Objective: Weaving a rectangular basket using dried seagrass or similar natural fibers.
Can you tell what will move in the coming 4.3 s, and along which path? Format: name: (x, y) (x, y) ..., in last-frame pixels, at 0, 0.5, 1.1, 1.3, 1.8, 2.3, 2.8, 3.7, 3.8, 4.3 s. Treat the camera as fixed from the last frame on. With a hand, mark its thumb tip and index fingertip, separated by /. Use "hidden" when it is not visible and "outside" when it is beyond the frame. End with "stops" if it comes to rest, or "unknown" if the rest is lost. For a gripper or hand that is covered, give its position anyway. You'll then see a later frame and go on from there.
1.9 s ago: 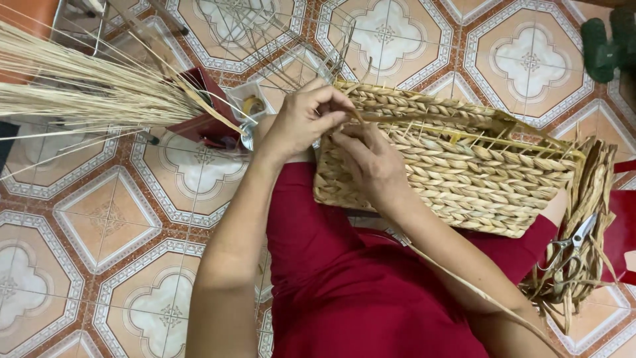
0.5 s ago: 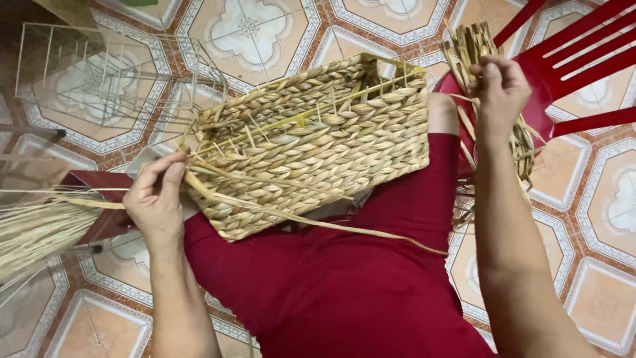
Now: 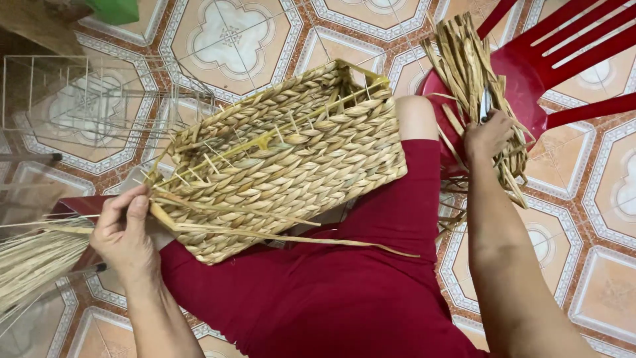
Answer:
woven rectangular seagrass basket: (283, 159) (281, 161) (282, 162) (281, 163) (274, 167) (236, 197) (230, 200) (230, 193) (234, 194) (227, 197)
metal scissors: (486, 111) (516, 108) (513, 141) stops
bundle of dried seagrass strips: (475, 94) (475, 94) (473, 91) (476, 102) (456, 113) stops
long pale seagrass strand: hidden hidden hidden (508, 90) (548, 164) (271, 186) (268, 222) (282, 219) (276, 219) (266, 219)
tapered tan seagrass strand: (283, 238) (280, 239) (285, 239) (285, 238) (279, 242) (281, 264) (266, 269) (253, 264) (246, 256) (234, 259)
left hand: (145, 197)/(139, 189) (142, 198)/(135, 190) (144, 195)/(138, 187) (143, 195)/(137, 186) (136, 199)/(128, 187) (171, 248)/(143, 213) (167, 241)/(170, 233) (148, 214)/(134, 217) (153, 218)/(139, 220) (151, 227)/(136, 230)
right hand: (475, 125)/(497, 114) (511, 113)/(522, 104) (481, 103)/(482, 102) (514, 95)/(506, 98) (540, 92)/(538, 87) (297, 185)/(290, 177) (194, 237)/(179, 223) (186, 212)/(182, 200) (166, 215)/(162, 202) (153, 216)/(138, 196)

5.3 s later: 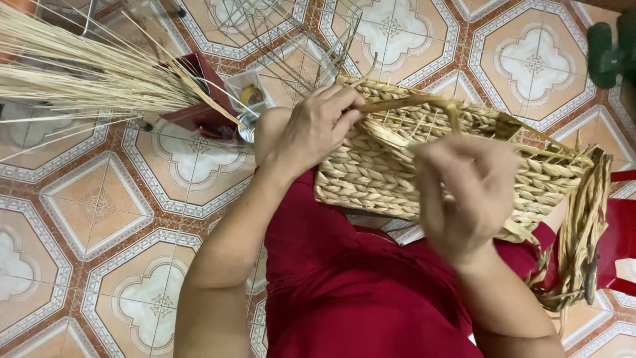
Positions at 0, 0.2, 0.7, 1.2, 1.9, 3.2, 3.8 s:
long pale seagrass strand: (402, 144) (498, 222) (458, 214) (424, 208) (420, 135) (428, 127) (425, 143)
tapered tan seagrass strand: (442, 103) (439, 131) (450, 141) (425, 149) hidden (426, 185) (436, 193)
left hand: (361, 117)/(357, 109) (348, 113)/(354, 103) (370, 120)/(367, 112) (370, 111)/(372, 107) (377, 125)/(378, 112) (382, 123)/(386, 116) (393, 125)/(394, 122)
right hand: (407, 159)/(407, 146) (398, 130)/(402, 94) (367, 144)/(374, 137) (428, 155)/(443, 153) (425, 144)/(437, 140) (437, 132)/(451, 122) (442, 152)/(460, 155)

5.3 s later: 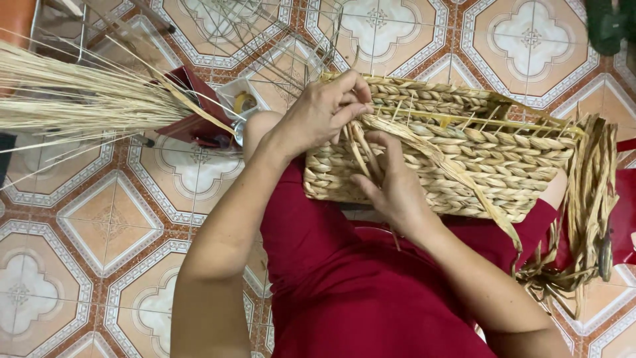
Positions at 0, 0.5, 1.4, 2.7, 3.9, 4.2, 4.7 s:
long pale seagrass strand: (462, 179) (453, 169) hidden (425, 137) (440, 245) (446, 249) (443, 139)
tapered tan seagrass strand: (373, 169) (429, 121) (466, 126) hidden hidden (445, 185) (450, 190)
left hand: (367, 108)/(362, 98) (382, 128)/(383, 125) (380, 116)/(377, 106) (375, 113)/(377, 108) (384, 116)/(387, 115) (392, 132)/(400, 125) (392, 112)/(396, 110)
right hand: (356, 178)/(372, 137) (440, 129)/(432, 118) (372, 139)/(379, 131) (436, 160)/(436, 148) (398, 137)/(413, 124) (434, 146)/(448, 138) (461, 149)/(461, 156)

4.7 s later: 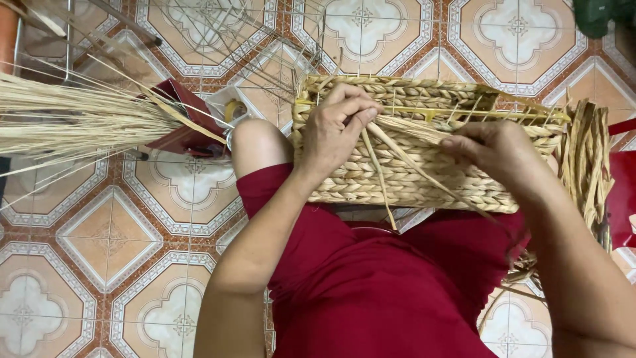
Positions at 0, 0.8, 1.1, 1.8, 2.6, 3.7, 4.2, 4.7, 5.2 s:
woven rectangular seagrass basket: (425, 142) (419, 141) (419, 143) (423, 144) (407, 146) (393, 145) (386, 140) stops
bundle of dried seagrass strips: (584, 174) (584, 174) (584, 174) (584, 174) (584, 174) (584, 174) (593, 171) (617, 180) (573, 178)
long pale seagrass strand: (427, 134) (502, 177) (421, 135) (409, 201) (411, 207) (394, 206) (374, 177) stops
tapered tan seagrass strand: (437, 184) hidden hidden hidden (439, 143) (432, 165) (426, 153) stops
short seagrass strip: hidden hidden hidden hidden hidden (541, 138) (628, 164) (573, 199) (627, 203)
left hand: (374, 111)/(378, 109) (372, 109)/(375, 109) (390, 117)/(381, 117) (389, 114)/(382, 120) (388, 121)/(395, 96) (375, 114)/(371, 105) (413, 90)/(413, 69) (565, 212)/(599, 174) (558, 171)/(553, 174)
right hand: (446, 143)/(447, 149) (413, 146)/(414, 137) (449, 112)/(454, 107) (405, 137)/(416, 124) (456, 144)/(462, 140) (545, 161)/(555, 163) (602, 180)/(600, 171) (557, 205)/(556, 197) (540, 229)/(554, 211)

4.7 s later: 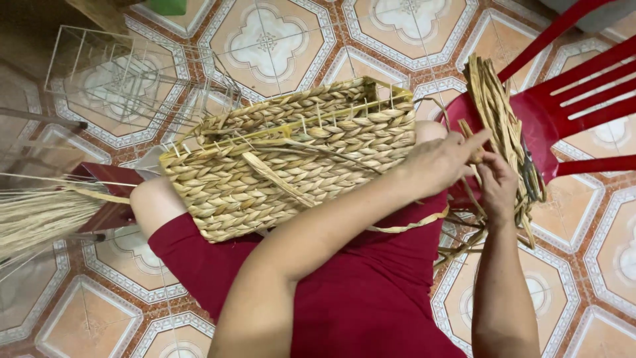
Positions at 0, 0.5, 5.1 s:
woven rectangular seagrass basket: (293, 159) (293, 159) (306, 156)
bundle of dried seagrass strips: (502, 129) (490, 133) (398, 140)
long pale seagrass strand: (298, 196) (298, 196) (339, 212)
short seagrass strip: (477, 157) (515, 148) (515, 148)
left hand: (473, 172)/(487, 128) (457, 136)/(453, 139) (241, 153)/(233, 150)
right hand: (479, 163)/(475, 156) (489, 187)/(494, 166) unknown

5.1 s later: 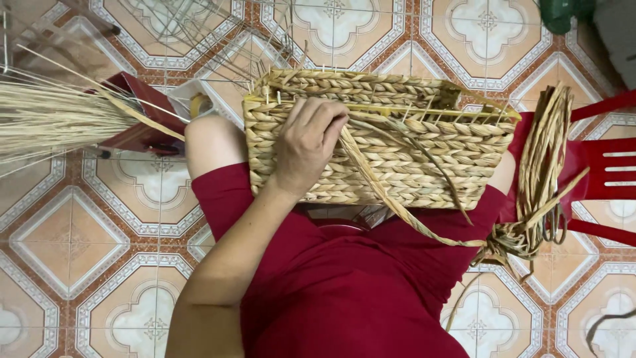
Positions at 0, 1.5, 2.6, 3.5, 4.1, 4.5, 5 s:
long pale seagrass strand: (393, 204) (375, 124) (423, 176) (396, 133) (411, 154) (421, 168) (433, 185)
long golden seagrass strand: hidden (380, 119) (442, 186) (396, 128) (482, 111) (452, 111) (484, 110)
left hand: (343, 117)/(341, 111) (357, 127)/(357, 110) (370, 125)/(375, 116) (376, 125)/(384, 114) (381, 132)/(378, 127) (378, 142)/(375, 133) (385, 141)/(377, 133)

